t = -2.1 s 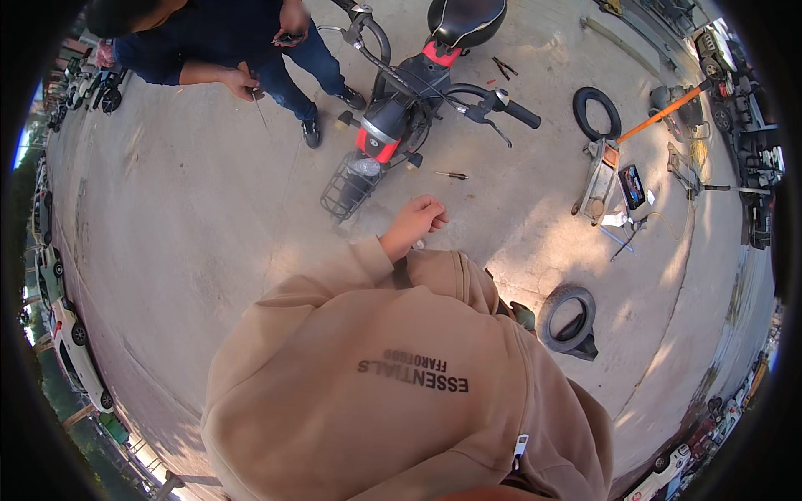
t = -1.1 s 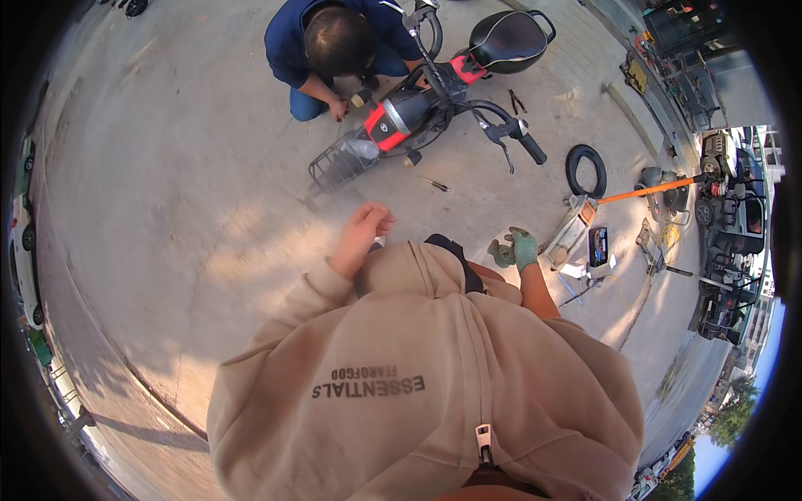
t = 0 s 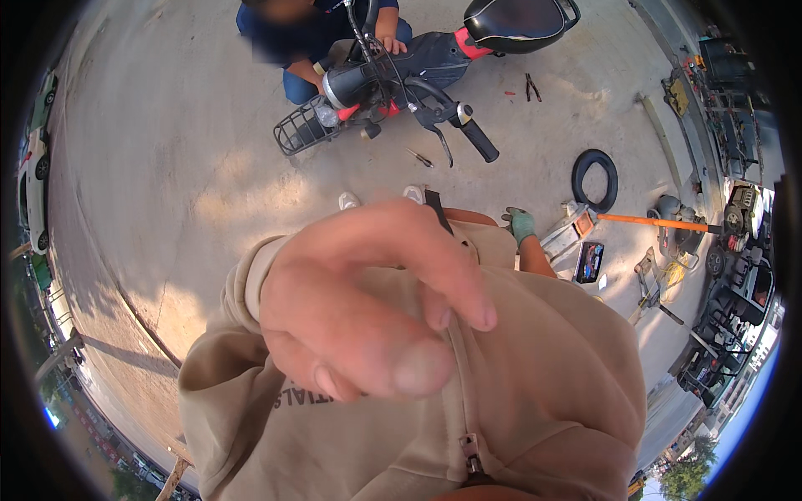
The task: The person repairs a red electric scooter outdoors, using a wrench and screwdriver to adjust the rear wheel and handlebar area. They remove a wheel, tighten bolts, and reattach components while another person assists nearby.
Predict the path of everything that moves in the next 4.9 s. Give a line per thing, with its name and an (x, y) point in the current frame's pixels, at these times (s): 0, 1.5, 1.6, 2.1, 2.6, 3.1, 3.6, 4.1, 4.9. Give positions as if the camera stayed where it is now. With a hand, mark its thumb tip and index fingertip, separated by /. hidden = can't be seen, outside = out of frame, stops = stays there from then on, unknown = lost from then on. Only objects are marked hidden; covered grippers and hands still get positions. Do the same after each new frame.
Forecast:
green work glove: (510, 225) (486, 212) (485, 208) (484, 222) hidden hidden hidden hidden hidden
left hand: (335, 382)/(422, 346) (285, 216)/(333, 204) (290, 213)/(335, 203) (299, 205)/(338, 197) (311, 192)/(339, 187) (311, 186)/(335, 190) (320, 190)/(340, 189) (329, 184)/(346, 187) (368, 188)/(384, 193)
right hand: (509, 207)/(506, 206) (502, 187)/(497, 188) (503, 184)/(498, 185) (488, 202)/(484, 204) (483, 194)/(480, 196) (480, 193)/(476, 195) (480, 195)/(475, 197) (475, 194)/(471, 196) (482, 202)/(478, 204)

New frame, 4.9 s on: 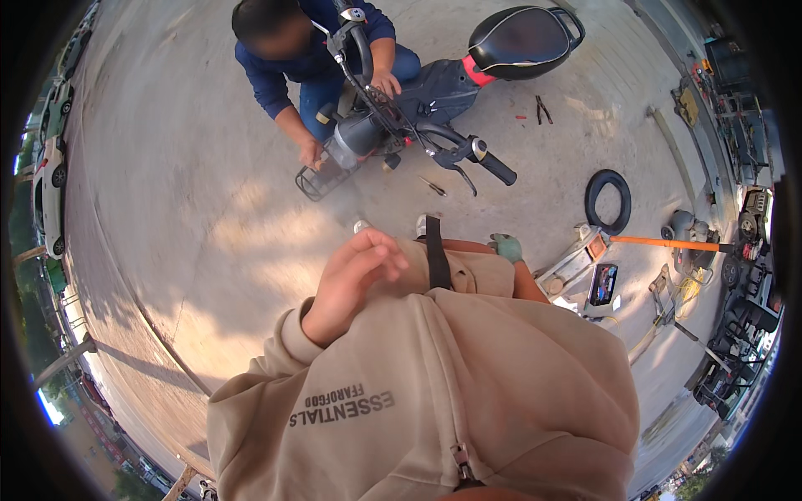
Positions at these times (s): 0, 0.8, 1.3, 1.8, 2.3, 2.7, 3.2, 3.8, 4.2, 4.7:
red and black electric scooter: (434, 98) (423, 99) (419, 100) (415, 102) (419, 101) stops
green work glove: hidden (534, 183) (523, 173) (521, 177) (513, 198) (511, 200) (509, 200) (508, 201) stops
left hand: (378, 247)/(393, 250) (363, 279)/(377, 279) (342, 282)/(356, 282) (335, 277)/(348, 278) (346, 271)/(357, 273) (351, 275)/(362, 279) unknown
right hand: (495, 234)/(491, 235) (512, 158)/(508, 145) (499, 158)/(512, 157) (501, 161)/(511, 160) (483, 180)/(502, 185) (478, 180)/(498, 184) (476, 179)/(497, 183) (473, 179)/(497, 184) stops

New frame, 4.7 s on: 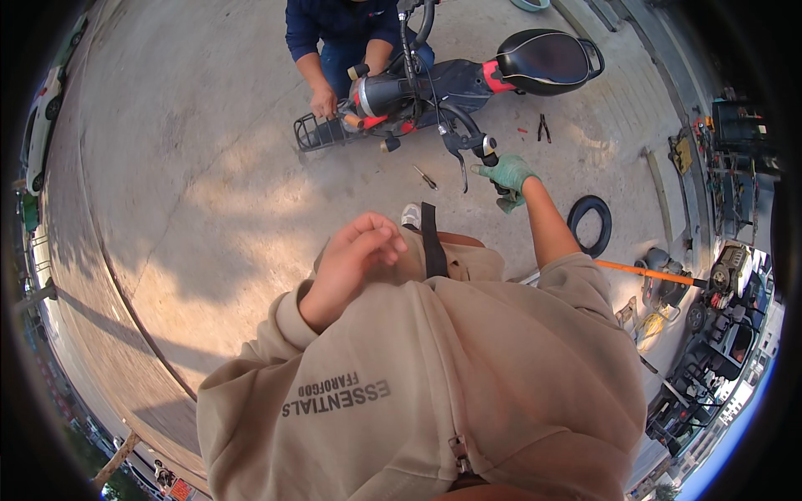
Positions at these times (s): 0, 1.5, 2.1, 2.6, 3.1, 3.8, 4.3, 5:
red and black electric scooter: (447, 88) (500, 76) stops
green work glove: (508, 200) (507, 202) (610, 209) (637, 244) (722, 175) (731, 184) (741, 186) (747, 184)
left hand: (382, 229)/(393, 234) (514, 212)/(517, 216) (655, 184)/(656, 189) (702, 177)/(701, 181) (715, 173)/(712, 175) (726, 182)/(725, 183) (739, 183)/(738, 184) (749, 176)/(749, 178)
right hand: (475, 171)/(498, 180) (516, 163)/(508, 166) (624, 190)/(616, 190) (649, 248)/(647, 245) (727, 183)/(725, 178) (737, 190)/(737, 186) (744, 188)/(744, 185) (747, 192)/(745, 190)

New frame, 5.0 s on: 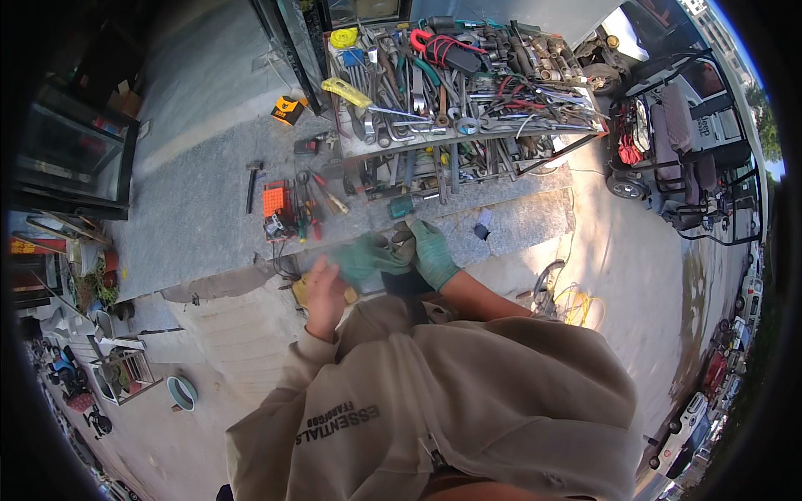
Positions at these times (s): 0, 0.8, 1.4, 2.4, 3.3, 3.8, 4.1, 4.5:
green work glove: (366, 259) (363, 212) (283, 344) (304, 470) outside outside outside hidden
flat steel ruler: hidden hidden (253, 323) (290, 482) hidden hidden hidden outside
left hand: (331, 266)/(338, 258) (346, 221)/(342, 205) (281, 357)/(270, 331) (298, 458)/(290, 459) outside outside outside outside
right hand: (410, 215)/(400, 225) (444, 100)/(442, 95) (292, 320)/(286, 330) (302, 474)/(298, 472) outside outside outside outside

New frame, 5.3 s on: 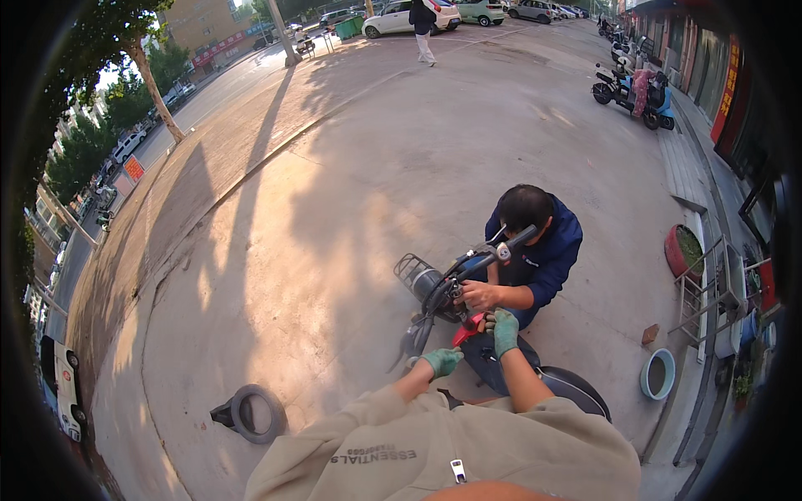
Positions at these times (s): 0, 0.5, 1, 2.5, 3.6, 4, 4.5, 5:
red and black electric scooter: (486, 351) (484, 353) (494, 349) (488, 362) (488, 362) (489, 341) (486, 337) (496, 325)
left hand: (449, 362)/(459, 356) (446, 363)/(457, 342) (451, 352)/(463, 343) (432, 378)/(444, 365) (412, 325)/(413, 310) (392, 347)/(378, 333) (437, 331)/(439, 301) (448, 304)/(450, 284)
right hand: (496, 310)/(492, 308) (503, 314)/(500, 312) (506, 309)/(506, 304) (418, 381)/(421, 372) (398, 385)/(399, 382) (506, 286)/(513, 265) (505, 287)/(506, 262) (499, 284)/(503, 271)

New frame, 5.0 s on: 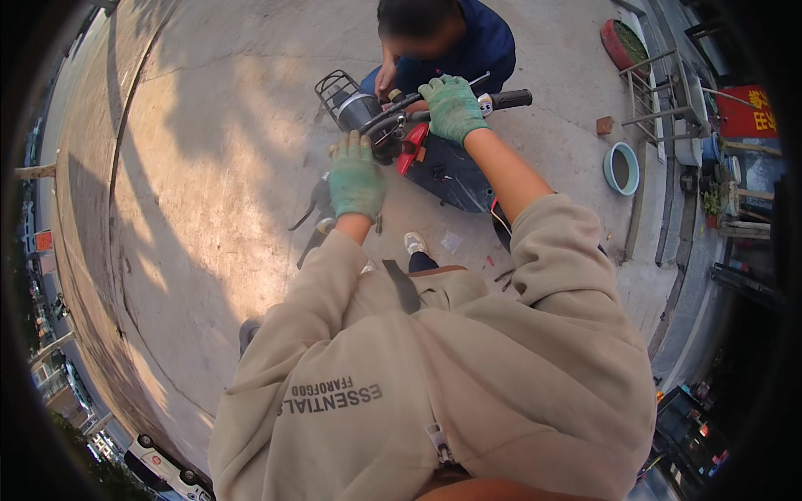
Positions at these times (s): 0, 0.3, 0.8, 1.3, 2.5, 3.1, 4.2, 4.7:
red and black electric scooter: (445, 173) (448, 169) (460, 174) (448, 166) (449, 157) (455, 149) (453, 151) (448, 151)
left hand: (372, 165)/(365, 138) (372, 163)/(362, 139) (356, 166)/(347, 136) (360, 165)/(351, 137) (365, 171)/(354, 140) stops
right hand: (428, 114)/(428, 97) (426, 114)/(426, 97) (422, 110)/(420, 97) (423, 115)/(416, 91) (423, 126)/(392, 109) stops

